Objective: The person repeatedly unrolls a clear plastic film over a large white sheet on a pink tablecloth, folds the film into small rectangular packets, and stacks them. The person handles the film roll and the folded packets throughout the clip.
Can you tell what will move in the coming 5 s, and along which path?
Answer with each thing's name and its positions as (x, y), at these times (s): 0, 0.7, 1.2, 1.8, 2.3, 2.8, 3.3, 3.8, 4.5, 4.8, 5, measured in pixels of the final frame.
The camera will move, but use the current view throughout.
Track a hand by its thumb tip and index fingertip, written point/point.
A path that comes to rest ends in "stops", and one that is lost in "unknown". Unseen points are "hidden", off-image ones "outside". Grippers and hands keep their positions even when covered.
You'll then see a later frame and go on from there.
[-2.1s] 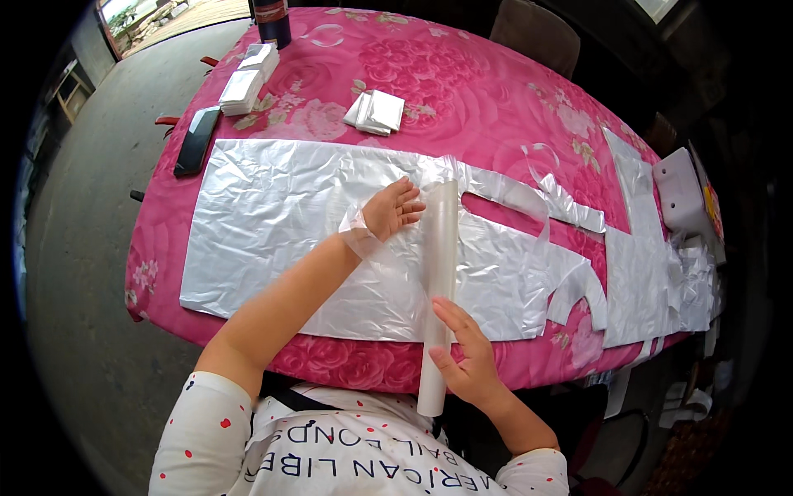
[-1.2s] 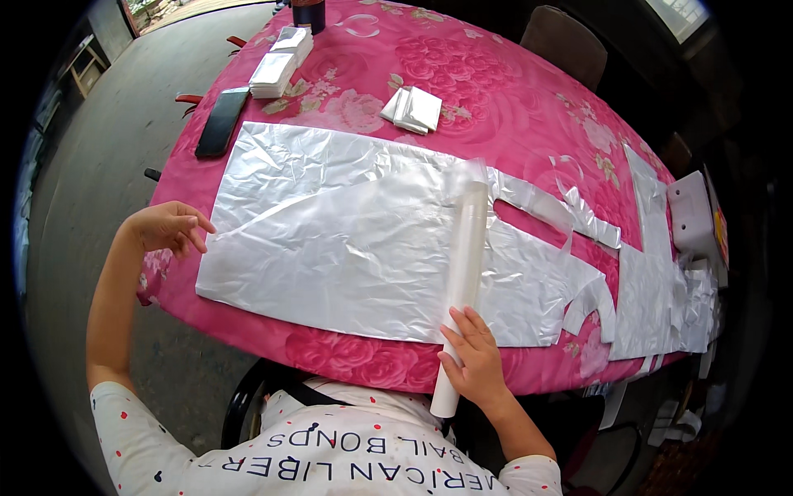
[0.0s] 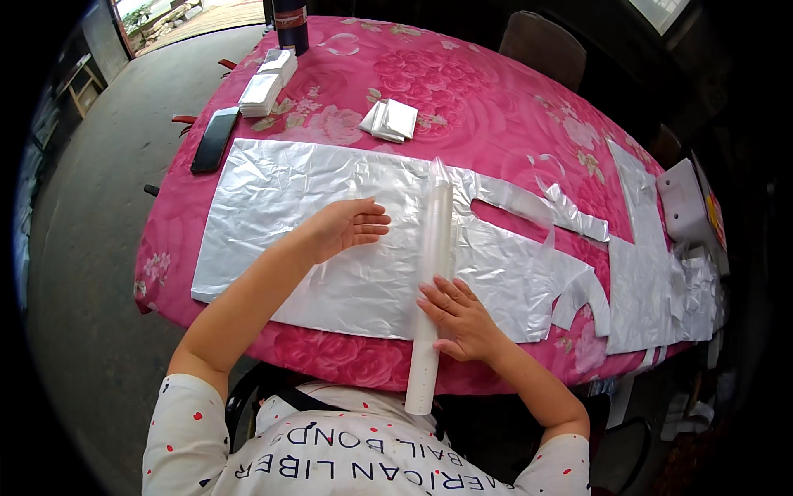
white plastic tube: (431, 298) (262, 261) (233, 260) (318, 261) (331, 323) (322, 338) (305, 378) (380, 295) (381, 281) stops
thin translucent plastic apron: (341, 242) (251, 232) (226, 217) (323, 219) (354, 289) (341, 305) (465, 255) (400, 262) (400, 251) (397, 254) (395, 262)
left hand: (369, 196)/(382, 210) (211, 337)/(212, 318) (238, 356)/(226, 322) (268, 375)/(308, 369) (300, 357)/(308, 374) (292, 381)/(300, 384) (273, 413)/(280, 401) (365, 321)/(380, 294) (367, 382)/(381, 330) (376, 388)/(386, 336) unknown
right hand: (425, 342)/(416, 298) (257, 275)/(242, 245) (208, 236)/(228, 191) (291, 236)/(300, 213) (389, 227)/(397, 217) (396, 235)/(397, 244) (520, 202)/(519, 204) (443, 191)/(450, 185) outside outside (508, 338)/(499, 313)

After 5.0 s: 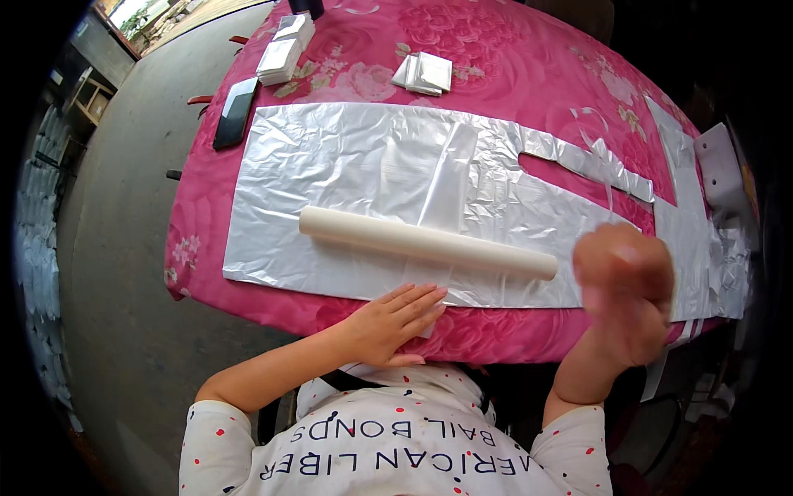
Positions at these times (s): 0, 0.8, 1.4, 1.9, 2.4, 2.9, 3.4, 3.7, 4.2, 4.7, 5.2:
white plastic tube: (429, 243) (480, 245) (453, 158) stops
thin translucent plastic apron: (443, 222) (436, 251) (433, 247) (434, 253) (436, 264) (443, 225) (442, 222) (442, 220) (442, 219) (437, 279) (436, 241)
right hand: (588, 309)/(583, 280) (513, 279)/(510, 240) (475, 176)/(460, 145) (459, 304)/(436, 279) (453, 292)/(436, 274) (455, 254)/(457, 261) (451, 244)/(460, 259) (458, 260)/(467, 238) (470, 244)/(447, 223) (454, 293)/(444, 284) (452, 248)/(456, 256)

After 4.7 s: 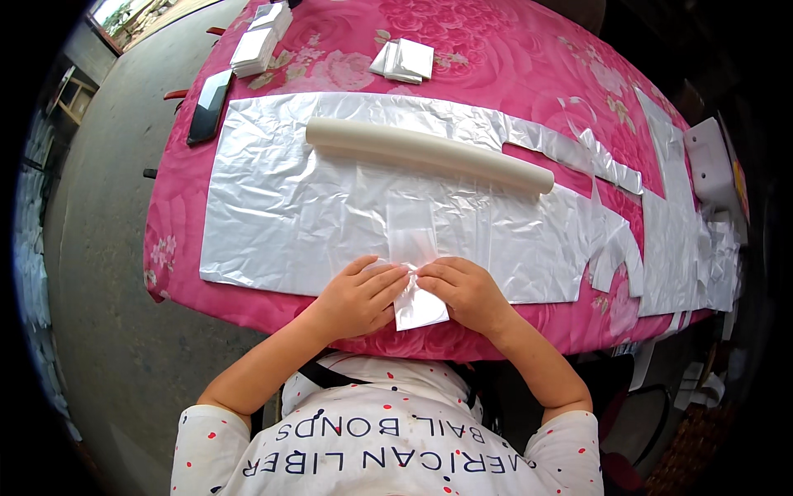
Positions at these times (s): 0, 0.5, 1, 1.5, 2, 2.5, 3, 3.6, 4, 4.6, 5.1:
white plastic tube: (431, 151) (431, 151) (431, 151) (431, 151) (431, 151) (431, 151) (431, 151) (431, 151) (431, 151) (425, 235) (461, 242)
thin translucent plastic apron: (416, 275) (414, 236) (410, 235) (423, 237) (424, 242) (410, 218) (427, 123) (441, 45) (428, 62) stops
thin translucent plastic apron: (378, 205) (378, 205) (378, 205) (378, 205) (378, 205) (378, 205) (378, 205) (378, 205) (378, 205) (378, 205) (476, 208)
left hand: (392, 302)/(407, 282) (394, 256)/(375, 211) (389, 256)/(364, 211) (442, 275)/(422, 211) (444, 282)/(417, 208) (336, 340)/(350, 333) (312, 356)/(314, 352) (326, 325)/(329, 306) (328, 324)/(332, 305) (388, 321)/(385, 258) (452, 318)/(466, 245)
right hand: (434, 289)/(424, 281) (432, 243)/(436, 250) (428, 236)/(441, 253) (433, 238)/(437, 252) (442, 261)/(456, 256) (373, 251)/(380, 204) (303, 363)/(285, 335) (443, 58)/(442, 63) (437, 84)/(453, 74) (457, 303)/(463, 257) (593, 236)/(605, 218)

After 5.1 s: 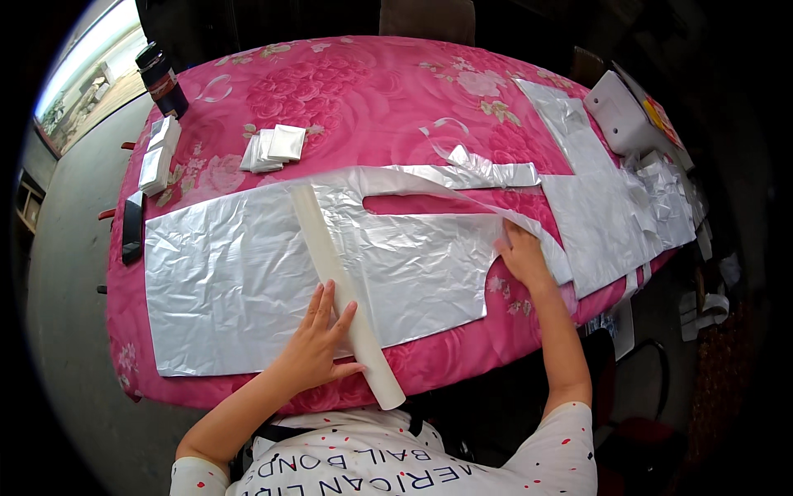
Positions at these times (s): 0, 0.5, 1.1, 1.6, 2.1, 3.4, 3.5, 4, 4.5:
white plastic tube: (343, 300) (355, 295) (355, 293) (357, 292) (361, 290) (368, 288) stops
thin translucent plastic apron: (359, 263) (366, 267) (354, 260) (354, 260) (358, 260) (349, 269) (343, 268) (329, 271) (332, 267)
left hand: (364, 367)/(350, 301) (376, 357)/(360, 290) (381, 359)/(366, 291) (385, 360)/(372, 293) (389, 359)/(376, 293) (394, 324)/(388, 294) (374, 311)/(377, 298) (352, 318)/(357, 313) (338, 321)/(341, 309)
right hand: (497, 243)/(506, 221) (439, 235)/(443, 204) (418, 196)/(420, 174) (453, 166)/(454, 160) (507, 177)/(510, 161) (394, 327)/(402, 311) (373, 344)/(376, 319) (384, 354)/(386, 317) (573, 253)/(587, 244)

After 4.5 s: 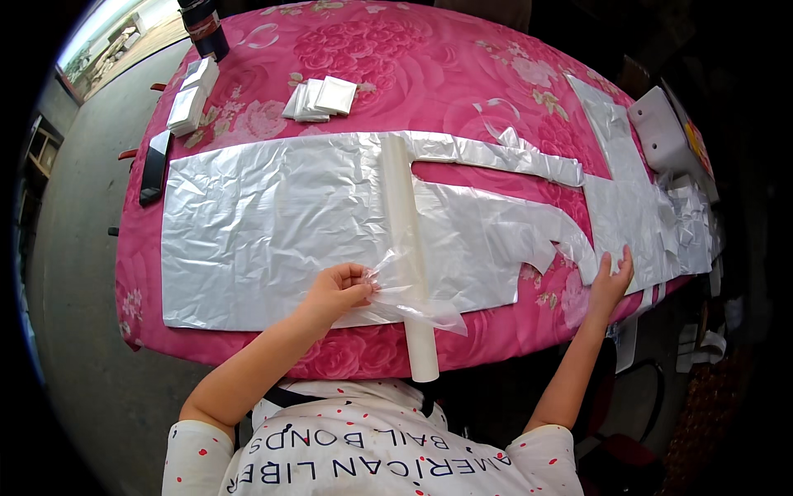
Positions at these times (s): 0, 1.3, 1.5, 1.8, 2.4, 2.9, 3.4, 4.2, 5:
white plastic tube: (409, 257) (402, 263) (402, 264) (405, 262) (405, 262) (405, 262) (405, 262) (398, 264) (232, 275)
thin translucent plastic apron: (372, 229) (338, 227) (334, 225) (333, 224) (334, 223) (294, 223) (292, 227) (276, 233) (208, 246)
left hand: (369, 286)/(373, 275) (386, 266)/(382, 226) (388, 267)/(384, 227) (389, 267)/(384, 226) (390, 267)/(385, 226) (400, 265)/(393, 224) (398, 262)/(392, 225) (353, 162)/(367, 169) (190, 342)/(188, 325)
right hand: (605, 257)/(619, 252) (401, 313)/(422, 317) (395, 215)/(410, 227) (432, 143)/(426, 144) (601, 119)/(591, 101) (205, 250)/(204, 241) (227, 368)/(197, 299) (410, 286)/(399, 245) (242, 285)/(214, 263)

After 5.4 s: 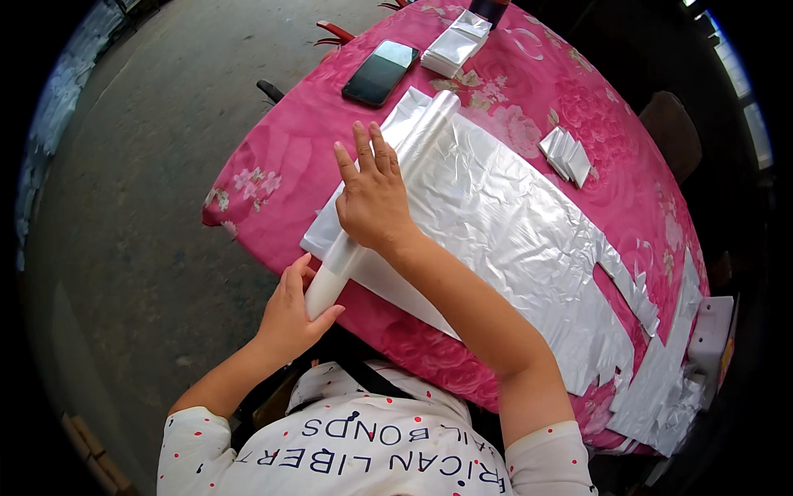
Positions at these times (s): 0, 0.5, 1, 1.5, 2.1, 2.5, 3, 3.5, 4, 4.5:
white plastic tube: (372, 208) (407, 239) (459, 262) (422, 315) (412, 324) (387, 344) (450, 344) (494, 308) (513, 311) (510, 323)
thin translucent plastic apron: (399, 155) (433, 200) (490, 231) (460, 292) (456, 307) (523, 284) (504, 282) (507, 281) (506, 265) (499, 283)
left hand: (332, 306)/(313, 263) (346, 342)/(391, 312) (422, 343)/(423, 328) (383, 349)/(385, 359) (374, 366)/(378, 362) (348, 377)/(348, 372) (419, 349)/(436, 321) (442, 375)/(475, 334) (443, 395)/(474, 351) (433, 383)/(478, 361)
right hand: (347, 189)/(341, 149) (417, 196)/(413, 176) (457, 259)/(453, 236) (563, 246)/(561, 232) (521, 261)/(515, 265) (597, 256)/(593, 258) (569, 239)/(564, 242) (559, 232)/(556, 232) (517, 333)/(533, 303) (524, 344)/(538, 315)

